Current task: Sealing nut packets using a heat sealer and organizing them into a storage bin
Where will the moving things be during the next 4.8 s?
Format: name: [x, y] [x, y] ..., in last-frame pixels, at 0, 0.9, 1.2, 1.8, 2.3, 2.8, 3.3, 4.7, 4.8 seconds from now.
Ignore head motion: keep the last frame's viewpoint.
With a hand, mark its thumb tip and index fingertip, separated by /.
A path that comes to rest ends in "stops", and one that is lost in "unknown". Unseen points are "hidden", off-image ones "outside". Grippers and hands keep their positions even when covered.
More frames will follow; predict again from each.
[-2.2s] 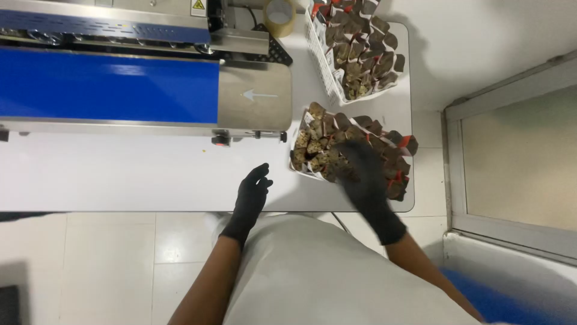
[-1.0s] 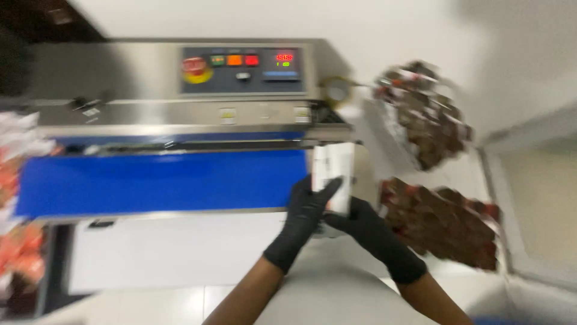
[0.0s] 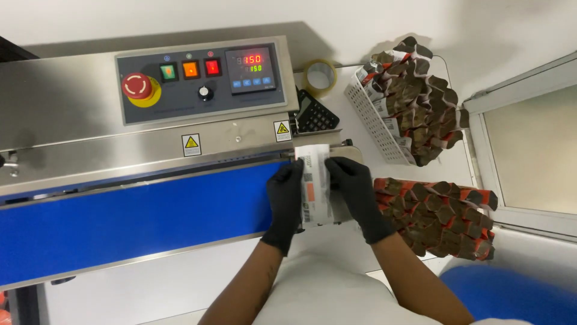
white and orange nut packet: [315, 184] [232, 197] [232, 197] [232, 197] [232, 197] hidden hidden hidden hidden
white and orange nut packet: hidden [415, 205] [420, 217] [334, 191] [279, 188] [32, 249] stops
white and orange nut packet: hidden hidden hidden hidden hidden [413, 197] [414, 198] [300, 182] [288, 189]
left hand: [306, 162]/[305, 167] [304, 198]/[309, 189] [396, 215]/[384, 180] [325, 168]/[318, 166] [263, 163]/[258, 164] [290, 201]/[290, 190] [352, 211]/[355, 200] [288, 156]/[288, 166] [272, 159]/[274, 166]
right hand: [326, 160]/[328, 159] [402, 194]/[400, 192] [417, 216]/[439, 169] [338, 170]/[341, 162] [291, 162]/[292, 155] [409, 195]/[414, 198] [403, 202]/[413, 189] [304, 154]/[307, 152] [295, 158]/[298, 157]

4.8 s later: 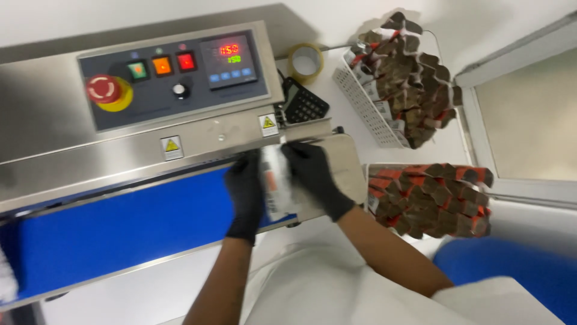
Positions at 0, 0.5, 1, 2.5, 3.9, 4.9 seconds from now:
white and orange nut packet: [276, 182] [224, 194] [224, 194] hidden hidden hidden
white and orange nut packet: hidden [391, 180] [372, 185] [220, 204] [220, 204] hidden
white and orange nut packet: hidden hidden hidden [393, 193] [256, 186] [256, 186]
left hand: [258, 152]/[261, 160] [263, 199]/[266, 189] [380, 204]/[361, 164] [333, 207]/[328, 182] [227, 177]/[224, 172] [362, 186]/[344, 165]
right hand: [283, 149]/[287, 147] [401, 177]/[397, 171] [372, 224]/[382, 173] [396, 193]/[395, 184] [292, 153]/[295, 147] [330, 216]/[330, 201]

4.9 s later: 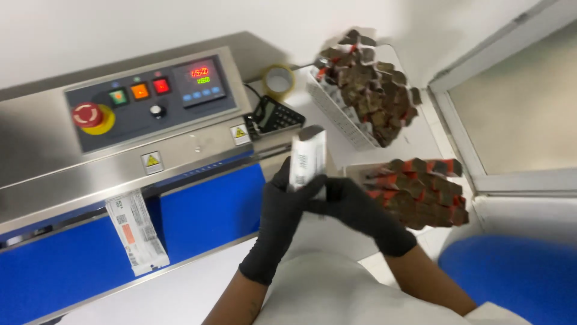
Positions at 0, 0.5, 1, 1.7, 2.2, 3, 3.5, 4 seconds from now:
white and orange nut packet: [308, 164] [233, 123] [230, 135] [80, 225] [80, 225] [80, 225] [80, 225] hidden
white and orange nut packet: hidden hidden hidden hidden [382, 169] [287, 173] [244, 187] [244, 187]
left hand: [327, 174]/[310, 159] [290, 156]/[282, 155] [277, 157]/[272, 161] [204, 194]/[197, 188] [296, 190]/[294, 178] [278, 155]/[277, 158] [207, 190]/[202, 183] [299, 204]/[297, 186]
right hand: [304, 209]/[304, 196] [293, 158]/[294, 155] [290, 156]/[294, 156] [291, 158]/[293, 152] [384, 169]/[390, 155] [293, 154]/[296, 153] [288, 165]/[290, 160] [366, 196]/[368, 191]

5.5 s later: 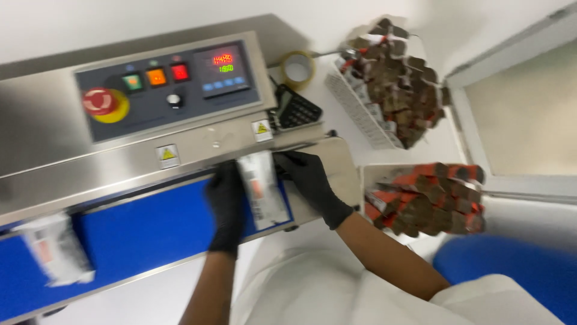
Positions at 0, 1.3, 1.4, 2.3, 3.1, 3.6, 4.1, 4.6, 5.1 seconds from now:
white and orange nut packet: [262, 190] [56, 278] [56, 278] [56, 278] hidden hidden hidden hidden hidden
white and orange nut packet: hidden [199, 296] [212, 268] [40, 261] [40, 261] [40, 261] [40, 261] [40, 261] hidden
white and orange nut packet: hidden hidden hidden hidden [375, 214] [379, 202] [306, 178] [293, 176] [242, 193]
left hand: [235, 166]/[235, 167] [308, 191]/[306, 180] [296, 177]/[292, 165] [232, 179]/[229, 173] [373, 228]/[372, 202] [367, 220]/[363, 200] [319, 166]/[310, 161] [281, 154]/[280, 157] [210, 203]/[203, 193]
right hand: [277, 158]/[281, 153] [312, 206]/[307, 188] [299, 210]/[297, 193] [288, 160]/[290, 156] [359, 225]/[375, 218] [397, 197]/[393, 172] [303, 216]/[299, 204] [296, 148]/[300, 149] [357, 187]/[360, 174]

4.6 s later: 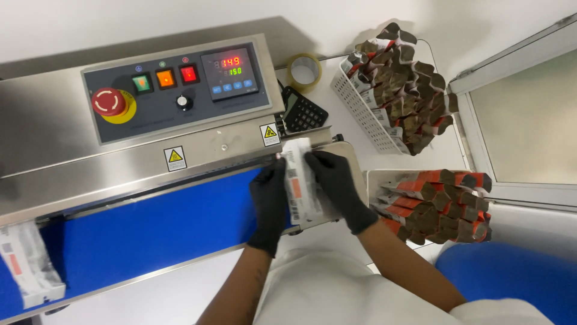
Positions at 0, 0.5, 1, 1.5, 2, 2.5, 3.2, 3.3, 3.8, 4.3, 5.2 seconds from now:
white and orange nut packet: [300, 182] [249, 199] [249, 199] [249, 199] [249, 199] hidden hidden hidden hidden hidden hidden
white and orange nut packet: hidden hidden [418, 280] [333, 215] [300, 181] [193, 238] [193, 238] [193, 238] [193, 238] [193, 238] hidden
white and orange nut packet: hidden hidden hidden hidden hidden hidden [423, 264] [384, 227] [317, 193] [274, 193] [131, 236]
left hand: [288, 160]/[287, 163] [218, 208]/[210, 198] [395, 244]/[392, 216] [324, 180]/[315, 177] [286, 159]/[284, 161] [219, 206]/[209, 194] [385, 243]/[381, 223] [364, 215]/[359, 203] [309, 169]/[304, 167] [238, 171]/[237, 168] [376, 213]/[358, 186]
right hand: [303, 155]/[307, 155] [363, 194]/[366, 182] [389, 237]/[392, 217] [313, 224]/[313, 211] [303, 157]/[305, 156] [352, 204]/[350, 186] [400, 245]/[413, 202] [376, 240]/[382, 187] [323, 168]/[325, 162] [289, 162]/[293, 157] [361, 233]/[369, 186]

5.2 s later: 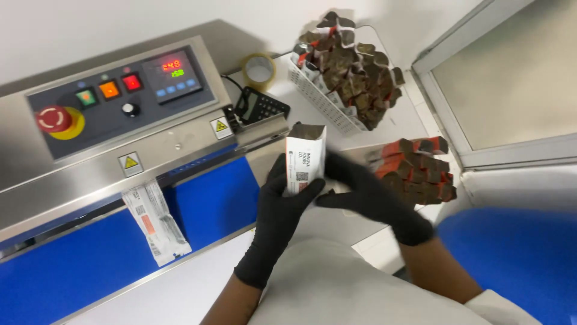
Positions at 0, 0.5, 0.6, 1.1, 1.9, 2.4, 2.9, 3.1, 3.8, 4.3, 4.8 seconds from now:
white and orange nut packet: [305, 162] [225, 143] [225, 145] [223, 167] [105, 234] [105, 234] [105, 234] [105, 234] [105, 234] [105, 234] outside
white and orange nut packet: hidden hidden hidden hidden hidden [374, 154] [280, 168] [284, 174] [239, 184] [197, 195] [197, 195]
left hand: [327, 182]/[308, 160] [265, 150]/[263, 155] [253, 148]/[253, 153] [245, 159]/[246, 165] [170, 211]/[170, 207] [304, 193]/[283, 161] [293, 154]/[281, 153] [283, 154]/[277, 158] [204, 159]/[205, 161] [5, 315]/outside outside
right hand: [317, 203]/[319, 159] [277, 153]/[281, 151] [270, 149]/[275, 148] [261, 158]/[266, 157] [315, 149]/[313, 142] [384, 156]/[384, 146] [282, 205]/[280, 187] [289, 176]/[290, 160] [242, 155]/[247, 152] [315, 168]/[308, 164] [313, 172]/[304, 172]

